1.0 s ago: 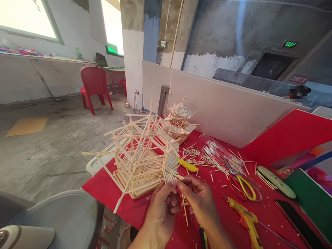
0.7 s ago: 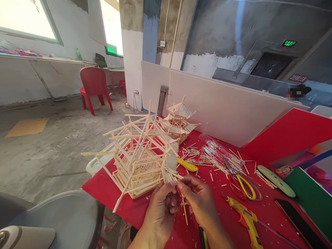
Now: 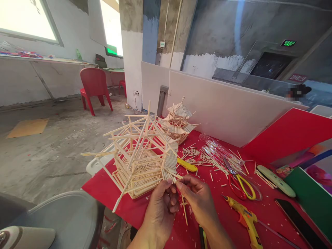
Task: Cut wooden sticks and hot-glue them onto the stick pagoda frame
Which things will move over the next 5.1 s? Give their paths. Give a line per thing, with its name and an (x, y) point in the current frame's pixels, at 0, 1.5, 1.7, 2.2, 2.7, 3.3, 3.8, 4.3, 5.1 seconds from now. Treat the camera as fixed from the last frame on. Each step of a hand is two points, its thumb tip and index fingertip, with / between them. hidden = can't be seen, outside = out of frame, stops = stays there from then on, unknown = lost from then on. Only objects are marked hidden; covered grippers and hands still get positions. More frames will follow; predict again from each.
left hand: (172, 181)/(170, 186) (172, 182)/(170, 187) (173, 182)/(170, 187) (175, 180)/(171, 186) (173, 180)/(170, 186) (178, 199)/(173, 216) (186, 216)/(174, 238) (160, 207)/(157, 209) (183, 195)/(178, 186)
right hand: (178, 183)/(176, 187) (176, 182)/(175, 187) (177, 182)/(175, 187) (177, 180)/(176, 187) (178, 182)/(177, 188) (213, 193)/(212, 195) (216, 200)/(219, 209) (166, 193)/(163, 195) (186, 190)/(183, 188)

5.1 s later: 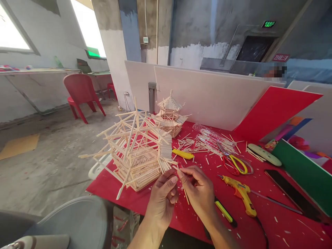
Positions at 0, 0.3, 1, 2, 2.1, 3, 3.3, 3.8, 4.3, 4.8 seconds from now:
short wooden stick piece: (176, 169) (172, 168) (171, 168) (172, 167) (173, 168) (190, 183) (186, 182) (180, 179) (194, 188) (188, 174)
left hand: (178, 178)/(174, 172) (172, 171)/(171, 173) (169, 169)/(168, 172) (170, 169)/(169, 172) (171, 170)/(170, 173) (193, 187)/(188, 185) (190, 184)/(185, 183) (184, 180)/(181, 181) (200, 190)/(194, 191) (195, 177)/(189, 175)
right hand: (181, 174)/(179, 173) (177, 170)/(176, 170) (177, 170)/(175, 170) (176, 171)/(174, 170) (178, 172)/(176, 171) (206, 208)/(215, 189) (205, 209)/(213, 190) (199, 194)/(203, 179) (208, 204)/(211, 184) (179, 153)/(180, 147)

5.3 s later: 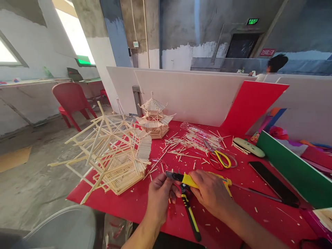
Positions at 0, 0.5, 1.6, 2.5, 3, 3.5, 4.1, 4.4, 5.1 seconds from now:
yellow utility knife: (190, 181) (195, 182) (195, 196) (196, 200) (244, 159) (190, 160) stops
short wooden stick piece: (170, 176) (172, 181) (170, 189) (171, 194) (170, 215) (152, 176) (149, 176) (147, 171) (146, 169)
left hand: (177, 174)/(176, 180) (182, 181)/(179, 191) (176, 189)/(178, 200) (179, 195)/(178, 209) (175, 204)/(173, 221) (154, 176)/(158, 179) (149, 177)/(154, 183) (145, 174)/(146, 184) (142, 168)/(144, 179)
right hand: (195, 184)/(192, 180) (200, 181)/(198, 181) (199, 196)/(198, 198) (201, 194)/(197, 195) (228, 160)/(230, 160) (188, 164)/(189, 158) (156, 181)/(151, 178) (153, 175)/(149, 171) (152, 172)/(149, 169)

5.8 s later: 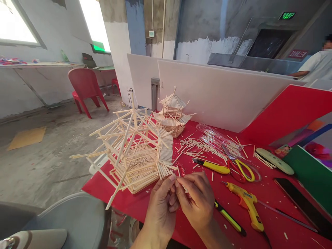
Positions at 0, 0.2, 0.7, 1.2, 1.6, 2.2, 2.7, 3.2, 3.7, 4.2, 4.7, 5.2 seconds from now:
yellow utility knife: (215, 167) (215, 167) (209, 163) (215, 195) (215, 201) (265, 170) (226, 213) (247, 190) (225, 213) (226, 206) (229, 205) (222, 203)
short wooden stick piece: (175, 176) (183, 182) (191, 183) (195, 189) (196, 198) (216, 240) (206, 208) (205, 204) (207, 209) (210, 210) (208, 204) (199, 196)
left hand: (174, 176)/(171, 188) (182, 181)/(179, 189) (197, 187)/(193, 183) (203, 191)/(198, 193) (206, 201)/(203, 204) (219, 229)/(213, 231) (218, 213)/(211, 217) (214, 215)/(206, 216) (220, 217)/(212, 223) (219, 220)/(211, 230) (219, 208)/(212, 208) (206, 201)/(203, 206)
right hand: (179, 182)/(176, 179) (187, 192)/(184, 189) (216, 165)/(212, 162) (215, 198)/(213, 191) (217, 203)/(214, 199) (259, 175)/(256, 170) (231, 213)/(220, 206) (248, 191)/(240, 181) (231, 210)/(218, 203) (232, 196)/(221, 189) (211, 206)/(210, 208) (217, 204)/(212, 198)

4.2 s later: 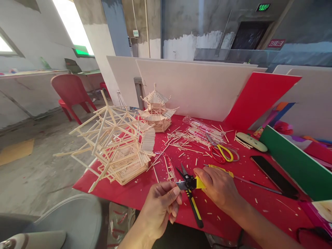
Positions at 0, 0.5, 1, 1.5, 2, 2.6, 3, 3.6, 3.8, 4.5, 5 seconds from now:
yellow utility knife: (200, 183) (197, 179) (195, 180) (191, 185) (212, 150) (197, 147) stops
short wooden stick piece: (178, 185) (180, 182) (173, 176) (171, 180) (171, 178) (163, 170) (158, 171) (155, 167) (154, 163) (150, 159) (152, 160)
left hand: (183, 190)/(180, 200) (186, 182)/(185, 184) (177, 179)/(178, 185) (176, 180)/(177, 188) (172, 182)/(173, 190) (164, 171)/(169, 175) (158, 172)/(161, 182) (152, 171)/(157, 178) (151, 167)/(156, 169) (149, 160)/(149, 165) (151, 159)/(149, 163)
right hand: (204, 174)/(196, 170) (182, 182)/(184, 186) (191, 182)/(187, 178) (197, 182)/(190, 178) (212, 152)/(213, 147) (199, 156)/(198, 152) (163, 178)/(158, 170) (161, 172)/(154, 168) (161, 167)/(156, 163) (155, 163)/(154, 161) (155, 163)/(155, 163)

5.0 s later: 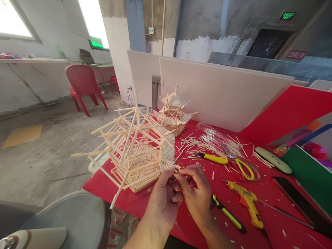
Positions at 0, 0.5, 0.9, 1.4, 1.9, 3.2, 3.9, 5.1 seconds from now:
black and yellow snips: (217, 203) (217, 203) (217, 203) (217, 203) (215, 206) (221, 216) (226, 220) (224, 218)
short wooden stick piece: (175, 169) (174, 170) (179, 175) (192, 188) (191, 188) (197, 191) (204, 198) (175, 173)
left hand: (174, 169)/(172, 173) (173, 170)/(172, 173) (181, 177)/(175, 182) (197, 193)/(190, 188) (195, 192)/(191, 191) (207, 200)/(204, 212) (208, 199)/(204, 203) (174, 177)/(171, 178)
right hand: (179, 174)/(179, 174) (180, 175)/(178, 173) (183, 182)/(181, 179) (207, 210)/(215, 191) (215, 217)/(217, 197) (223, 238)/(210, 200) (229, 237)/(216, 214) (181, 177)/(178, 174)

